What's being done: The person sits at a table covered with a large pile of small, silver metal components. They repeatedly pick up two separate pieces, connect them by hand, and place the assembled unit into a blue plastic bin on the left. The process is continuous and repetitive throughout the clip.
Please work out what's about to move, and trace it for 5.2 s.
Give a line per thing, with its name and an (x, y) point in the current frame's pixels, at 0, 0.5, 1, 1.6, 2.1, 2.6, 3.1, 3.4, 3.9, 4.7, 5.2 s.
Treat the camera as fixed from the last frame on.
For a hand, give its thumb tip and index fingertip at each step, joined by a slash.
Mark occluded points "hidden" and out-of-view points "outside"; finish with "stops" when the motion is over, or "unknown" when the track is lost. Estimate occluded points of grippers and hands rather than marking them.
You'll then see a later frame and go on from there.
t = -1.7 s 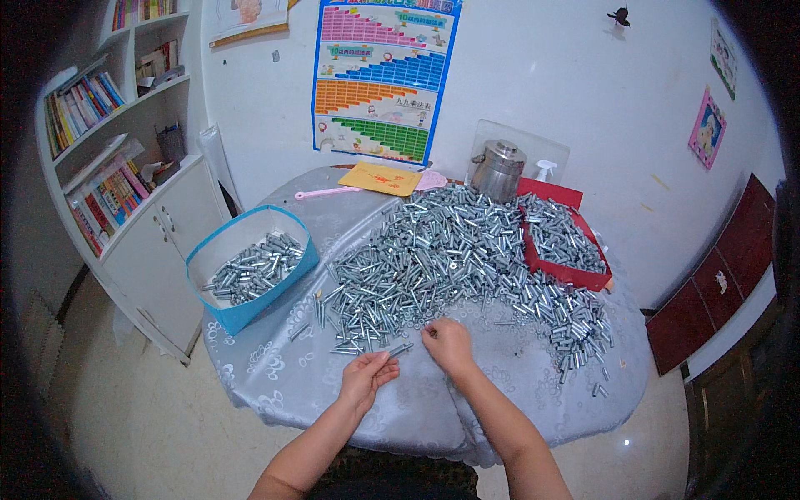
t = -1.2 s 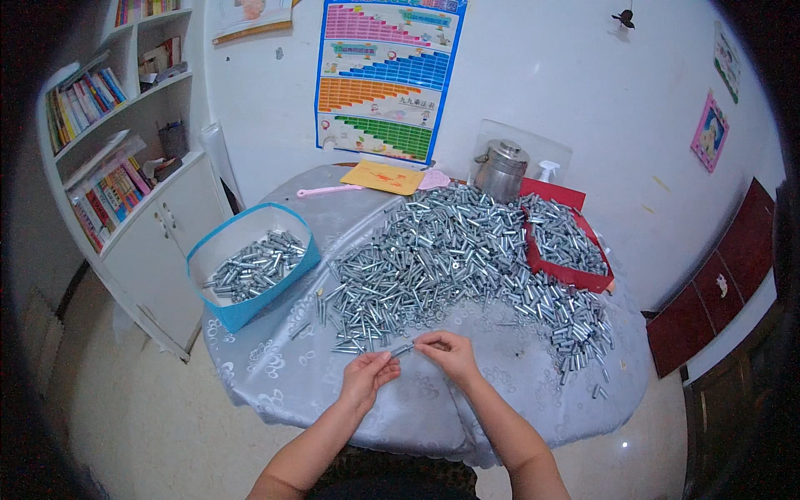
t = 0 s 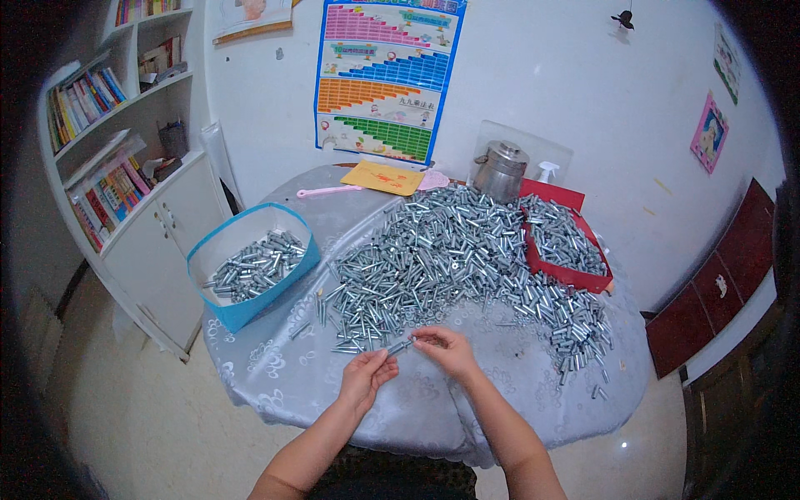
silver expansion bolt: (398, 347) (400, 356) (399, 356) (401, 353) (400, 352) (394, 347) (389, 344) (322, 310) hidden hidden hidden
silver bolt: hidden hidden hidden hidden hidden hidden hidden hidden hidden (345, 335) (357, 350)
small silver nut: hidden (414, 353) (412, 353) (416, 351) (411, 348) (408, 344) (402, 341) hidden hidden hidden hidden
left hand: (382, 352)/(386, 356) (386, 356)/(387, 358) (387, 356)/(386, 358) (387, 354)/(385, 357) (384, 350)/(384, 353) (380, 347)/(378, 350) (376, 343)/(374, 347) (318, 293)/(316, 295) (302, 298)/(301, 290) (344, 340)/(341, 334) (370, 352)/(367, 351)
right hand: (418, 345)/(415, 334) (419, 353)/(421, 351) (416, 356)/(415, 350) (420, 346)/(419, 355) (426, 343)/(419, 357) (424, 341)/(413, 347) (417, 343)/(408, 354) (439, 333)/(427, 346) (443, 332)/(431, 343) (483, 326)/(482, 319) (528, 312)/(527, 305)

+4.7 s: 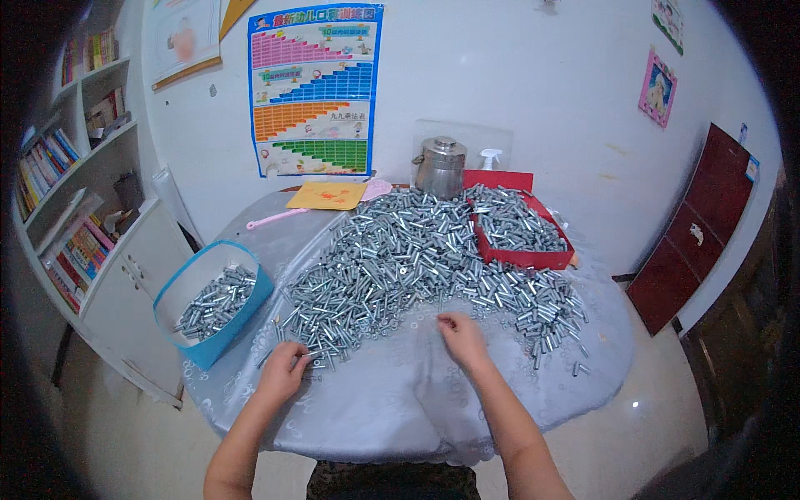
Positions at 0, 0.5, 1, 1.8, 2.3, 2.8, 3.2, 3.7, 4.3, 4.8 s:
silver bolt: (306, 356) (321, 369) (362, 369) (370, 377) (371, 376) (360, 371) stops
silver metal sleeve: hidden (490, 294) (449, 316) (388, 362) (376, 375) hidden hidden hidden hidden hidden
left hand: (307, 361)/(303, 355) (333, 369)/(331, 368) (355, 378)/(354, 375) (359, 384)/(362, 383) (360, 379)/(367, 372) (350, 373)/(357, 370) stops
right hand: (443, 325)/(442, 318) (492, 302)/(489, 295) (455, 316)/(449, 307) (395, 362)/(395, 352) (379, 380)/(380, 369) (401, 326)/(404, 318) (406, 349)/(409, 346) (383, 358)/(381, 353) (372, 370)/(369, 362) (397, 336)/(399, 331)

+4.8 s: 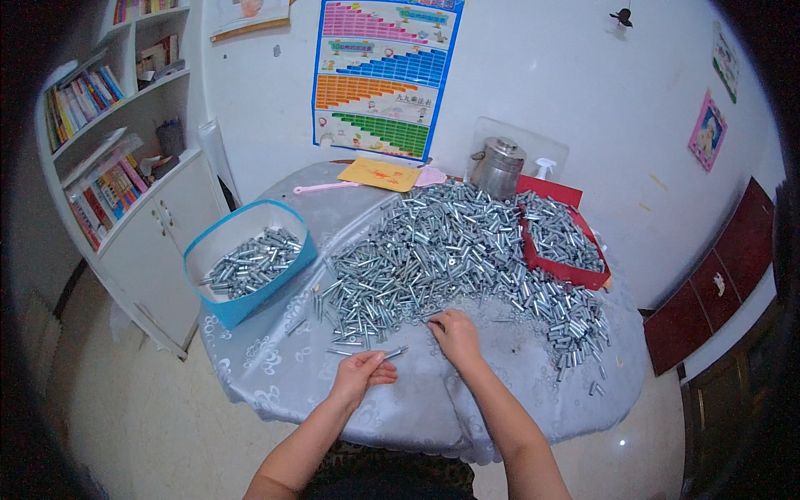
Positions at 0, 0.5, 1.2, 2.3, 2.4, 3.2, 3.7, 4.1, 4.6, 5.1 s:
silver bolt: (392, 354) (394, 354) (392, 355) (391, 352) (390, 353) (390, 353) (389, 352) (330, 327) hidden hidden
small silver nut: hidden hidden hidden (420, 332) (414, 340) (403, 348) (401, 346) hidden hidden hidden
left hand: (380, 354)/(387, 356) (380, 355)/(388, 357) (380, 355)/(388, 356) (380, 354)/(387, 356) (380, 353)/(387, 355) (379, 353)/(385, 357) (378, 352)/(383, 356) (328, 316)/(330, 312) (291, 289)/(291, 279) (349, 359)/(349, 354)
right hand: (433, 325)/(436, 320) (437, 331)/(441, 329) (413, 350)/(413, 336) (421, 340)/(422, 331) (417, 346)/(415, 336) (420, 343)/(414, 354) (419, 341)/(409, 351) (441, 329)/(428, 345) stops

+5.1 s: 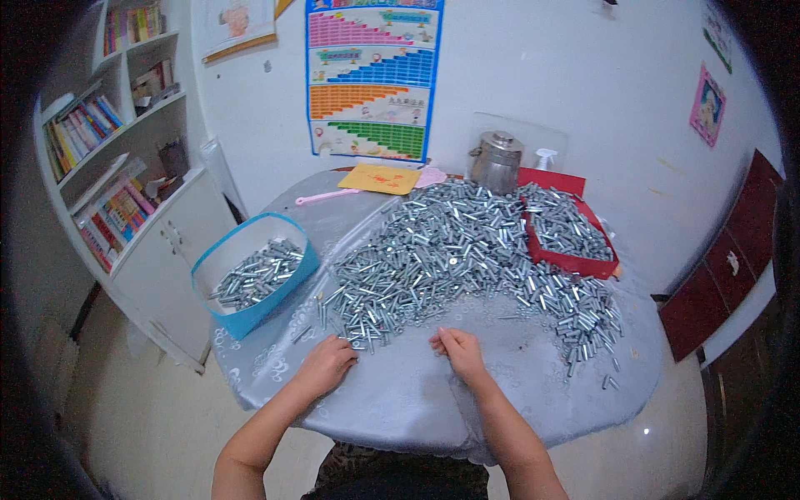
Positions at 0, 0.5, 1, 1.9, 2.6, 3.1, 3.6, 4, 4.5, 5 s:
silver bolt: (358, 353) (372, 348) (394, 354) (402, 357) (411, 361) (406, 358) stops
silver metal sleeve: hidden hidden (521, 304) (425, 358) hidden hidden hidden hidden hidden hidden
left hand: (354, 364)/(354, 358) (375, 350)/(373, 340) (383, 350)/(382, 343) (388, 356)/(385, 355) (399, 362)/(402, 363) (394, 359)/(397, 360) stops
right hand: (441, 332)/(432, 341) (522, 305)/(524, 299) (523, 308)/(526, 305) (431, 365)/(429, 354) (451, 335)/(454, 328) (449, 328)/(452, 324) (424, 351)/(422, 348) (438, 339)/(438, 334) (443, 343)/(446, 338) (425, 350)/(423, 347)

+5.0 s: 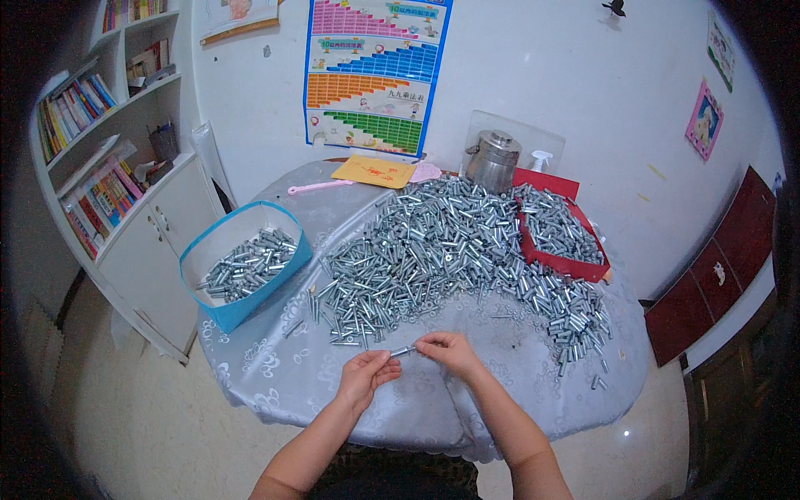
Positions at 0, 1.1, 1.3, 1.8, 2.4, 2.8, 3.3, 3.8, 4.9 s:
small silver nut: hidden hidden hidden hidden hidden hidden (421, 326) (412, 348) (407, 343)
right hand: (419, 346)/(416, 344) (431, 325)/(434, 318) (431, 326)/(433, 317) (415, 342)/(415, 333) (412, 347)/(412, 332) (434, 318)/(442, 314) (424, 335)/(423, 326) (415, 346)/(414, 350) (422, 339)/(410, 345)

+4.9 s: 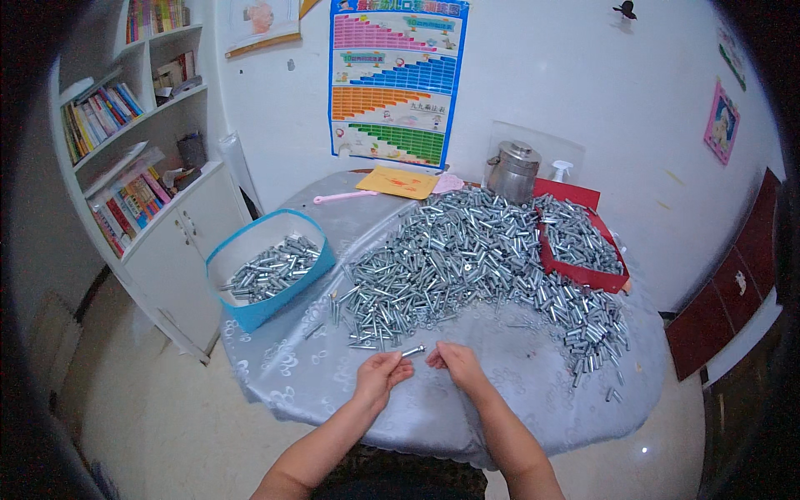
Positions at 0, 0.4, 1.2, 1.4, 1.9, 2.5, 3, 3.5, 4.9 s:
silver bolt: (411, 352) (337, 315) hidden hidden hidden hidden hidden hidden hidden
silver bolt: hidden hidden hidden (360, 342) (352, 342) (394, 352) (408, 354) (411, 353) (411, 360)
silver metal sleeve: hidden hidden hidden hidden hidden hidden (472, 321) (433, 344) (429, 353)
left hand: (396, 354)/(399, 356) (330, 301)/(329, 301) (364, 345)/(347, 345) (357, 341)/(344, 343) (361, 344)/(355, 347) (393, 361)/(387, 362) (402, 362)/(401, 363) stops
right hand: (438, 346)/(426, 351) (458, 334)/(443, 343) (455, 336)/(443, 341) (456, 335)/(446, 338) (501, 303)/(503, 297) (498, 299)/(502, 288) (471, 327)/(472, 320) (440, 349)/(437, 340) (437, 358)/(434, 350)

